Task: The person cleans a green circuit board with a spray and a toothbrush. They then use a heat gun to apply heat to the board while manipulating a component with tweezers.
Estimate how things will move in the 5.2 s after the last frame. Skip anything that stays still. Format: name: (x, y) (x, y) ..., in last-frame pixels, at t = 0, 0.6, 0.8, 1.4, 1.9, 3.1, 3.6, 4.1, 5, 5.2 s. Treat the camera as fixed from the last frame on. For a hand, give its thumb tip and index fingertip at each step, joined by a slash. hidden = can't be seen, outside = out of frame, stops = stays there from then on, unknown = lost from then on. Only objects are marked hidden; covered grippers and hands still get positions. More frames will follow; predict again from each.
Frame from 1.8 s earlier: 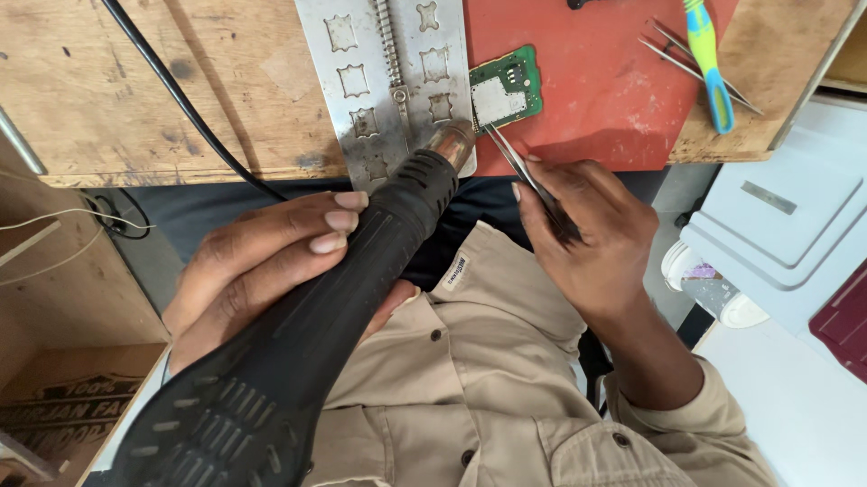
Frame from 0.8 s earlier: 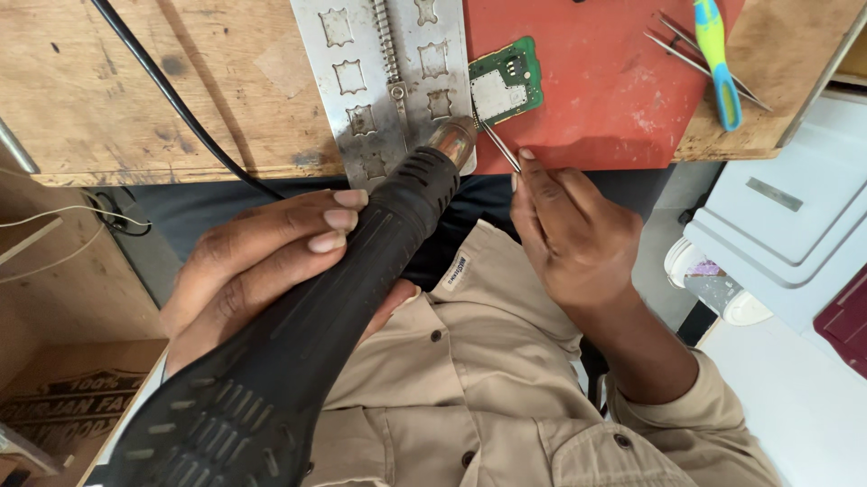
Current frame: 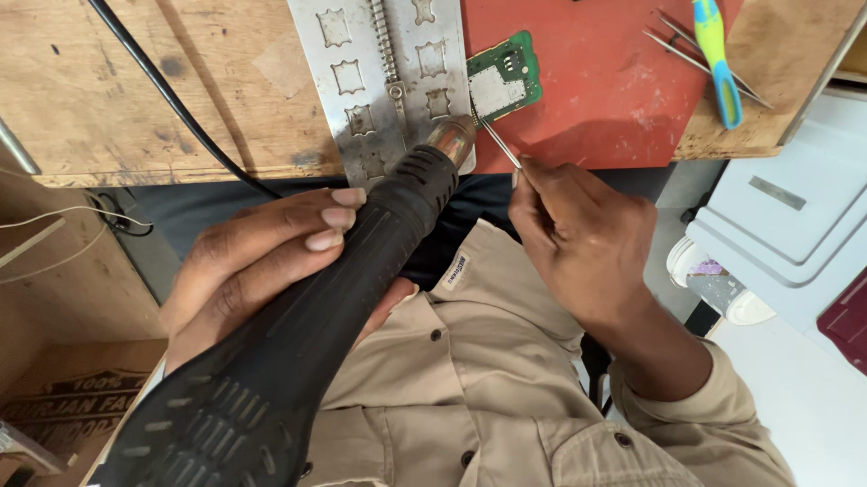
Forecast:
black heat gun: (309, 329) (311, 329) (309, 326) (316, 320) (323, 320) (330, 313) (331, 314) (333, 314) (349, 313) (349, 312)
metal tweezers: (518, 165) (518, 170) (519, 169) (519, 168) (539, 163) (549, 162) (571, 154) (598, 153) (605, 150) (601, 147)
left hand: (415, 285)/(328, 226) (415, 285)/(331, 221) (415, 286)/(332, 222) (420, 281)/(337, 215) (427, 288)/(347, 218) (423, 286)/(351, 213) (429, 290)/(360, 219) (434, 289)/(361, 219) (445, 287)/(378, 222) (443, 287)/(379, 220)
right hand: (518, 180)/(525, 163) (523, 172)/(517, 182) (526, 171)/(514, 179) (532, 172)/(515, 180) (542, 179)/(540, 173) (544, 174)/(558, 147) (575, 166)/(574, 134) (598, 162)/(619, 136) (601, 150)/(617, 130) (596, 150)/(610, 134)

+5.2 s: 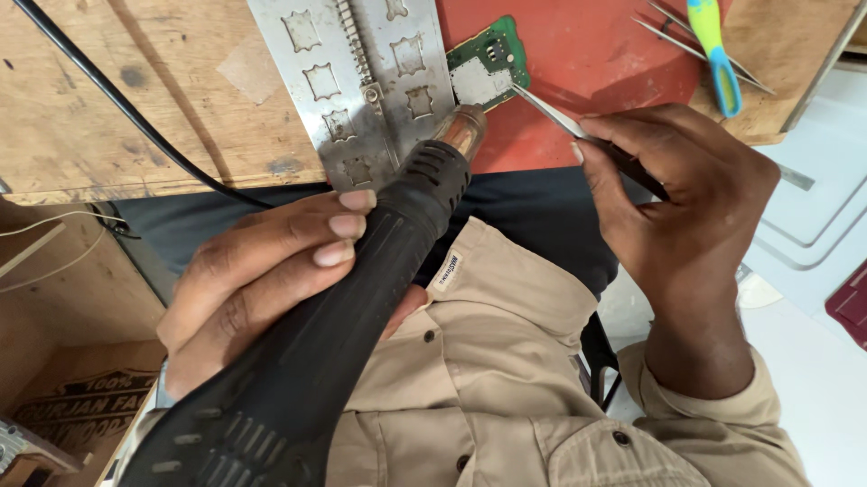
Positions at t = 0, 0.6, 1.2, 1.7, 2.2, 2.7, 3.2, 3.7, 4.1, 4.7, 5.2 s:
black heat gun: (321, 331) (323, 326) (335, 318) (325, 316) (312, 318) (305, 324) (304, 326) (304, 325) (304, 325) (313, 325) (318, 322)
metal tweezers: (591, 141) (579, 136) (578, 131) (571, 127) (603, 122) (610, 99) hidden hidden hidden hidden (574, 94)
left hand: (424, 298)/(344, 238) (430, 304)/(352, 228) (436, 297)/(368, 226) (421, 299)/(344, 219) (416, 299)/(329, 225) (409, 303)/(324, 236) (411, 304)/(318, 233) (406, 306)/(315, 232) (407, 305)/(312, 230) (420, 299)/(334, 233) (422, 294)/(335, 231)
right hand: (586, 144)/(598, 127) (581, 141)/(593, 129) (572, 140)/(591, 129) (574, 139)/(588, 141) (625, 135)/(630, 122) (643, 133)/(640, 97) unknown

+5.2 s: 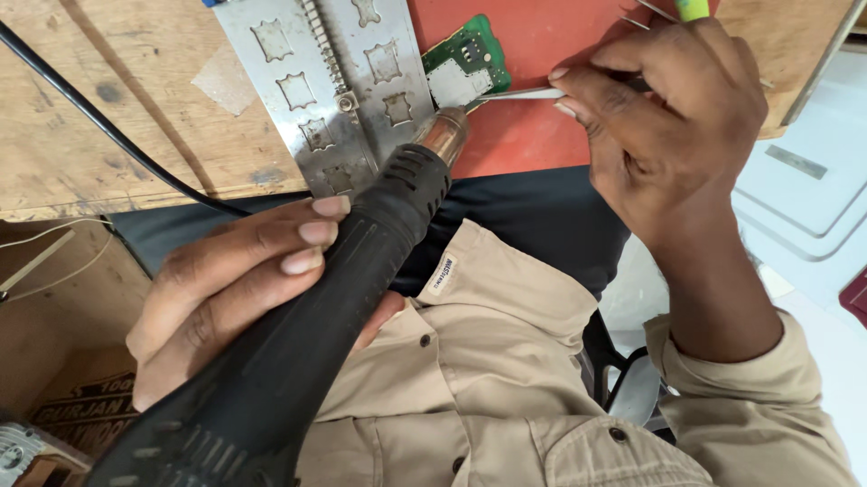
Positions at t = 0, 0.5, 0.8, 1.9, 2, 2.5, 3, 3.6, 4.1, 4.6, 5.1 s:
metal tweezers: (558, 92) (556, 91) (557, 94) (592, 93) (586, 92) (572, 106) (557, 125) (559, 129) (598, 128) (575, 128) (556, 145)
left hand: (403, 298)/(308, 239) (403, 302)/(306, 237) (403, 297)/(304, 244) (396, 307)/(304, 245) (401, 307)/(312, 245) (409, 301)/(310, 244) (412, 301)/(314, 234) (403, 305)/(309, 233) (391, 302)/(294, 239) (397, 316)/(296, 240) (398, 304)/(296, 240)
right hand: (585, 102)/(569, 83) (576, 97)/(561, 82) (570, 102)/(567, 81) (616, 114)/(615, 101) (617, 114)/(614, 104) (593, 125)/(596, 108) (572, 139)/(574, 113) (573, 142)/(577, 131) (603, 136)/(624, 127) (588, 140)/(598, 126) (561, 158)/(575, 124)

